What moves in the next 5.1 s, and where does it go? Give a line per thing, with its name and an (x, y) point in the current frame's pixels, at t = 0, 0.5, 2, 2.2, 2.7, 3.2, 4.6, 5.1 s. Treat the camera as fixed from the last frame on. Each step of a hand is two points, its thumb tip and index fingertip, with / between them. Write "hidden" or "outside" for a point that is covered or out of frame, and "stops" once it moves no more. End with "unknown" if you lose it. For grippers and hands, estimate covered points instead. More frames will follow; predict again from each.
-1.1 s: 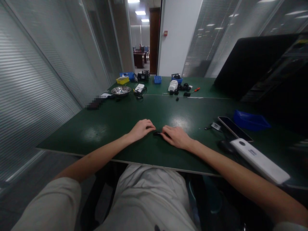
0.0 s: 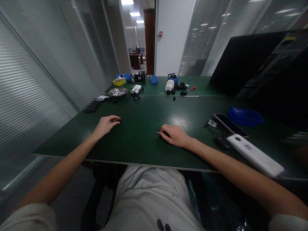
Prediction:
small black plastic part: (120, 121) (77, 121) hidden hidden hidden hidden hidden hidden
small black plastic part: hidden hidden hidden hidden hidden (75, 121) (158, 130) (157, 131)
left hand: (120, 123)/(120, 119) (79, 122)/(76, 119) stops

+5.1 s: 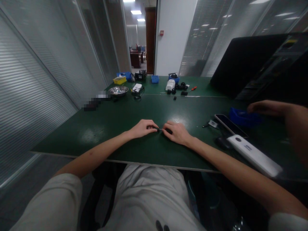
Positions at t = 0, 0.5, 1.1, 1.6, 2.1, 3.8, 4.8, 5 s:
small black plastic part: (158, 130) (158, 131) (157, 131) (157, 130) (157, 129) (74, 119) hidden hidden
left hand: (157, 131)/(159, 129) (157, 131)/(160, 130) (156, 127)/(158, 125) (155, 130)/(161, 127) (156, 130)/(159, 128) (74, 119)/(74, 117) (73, 116)/(72, 119) unknown

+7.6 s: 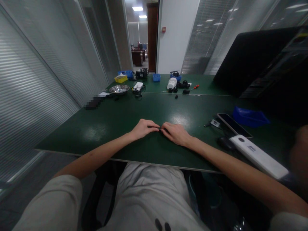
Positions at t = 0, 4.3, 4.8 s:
left hand: (159, 130)/(160, 129) (70, 118)/(68, 118) (70, 117)/(70, 118)

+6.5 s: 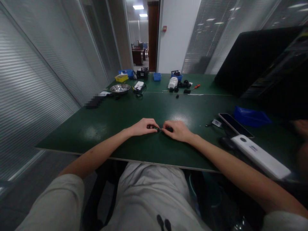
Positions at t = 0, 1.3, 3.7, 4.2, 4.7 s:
left hand: (157, 132)/(159, 129) (158, 130)/(162, 129) (77, 117)/(76, 115) stops

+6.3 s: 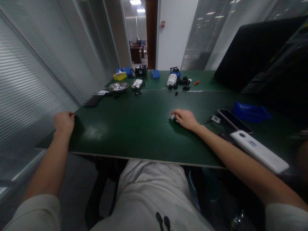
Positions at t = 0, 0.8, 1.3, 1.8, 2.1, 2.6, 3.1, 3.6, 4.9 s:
thin metal hand tool: (172, 117) (169, 116) (162, 125) (162, 124) (162, 124) (162, 124) (161, 124) (161, 123) (167, 119)
small black plastic part: hidden (102, 113) (158, 125) stops
right hand: (176, 115)/(171, 115) (170, 117)/(170, 117) (164, 126)/(164, 126) (163, 126)/(164, 126) (163, 126)/(164, 126) (163, 126)/(163, 126) (161, 127)/(162, 126) (161, 126)/(161, 125) (172, 117)/(172, 119)

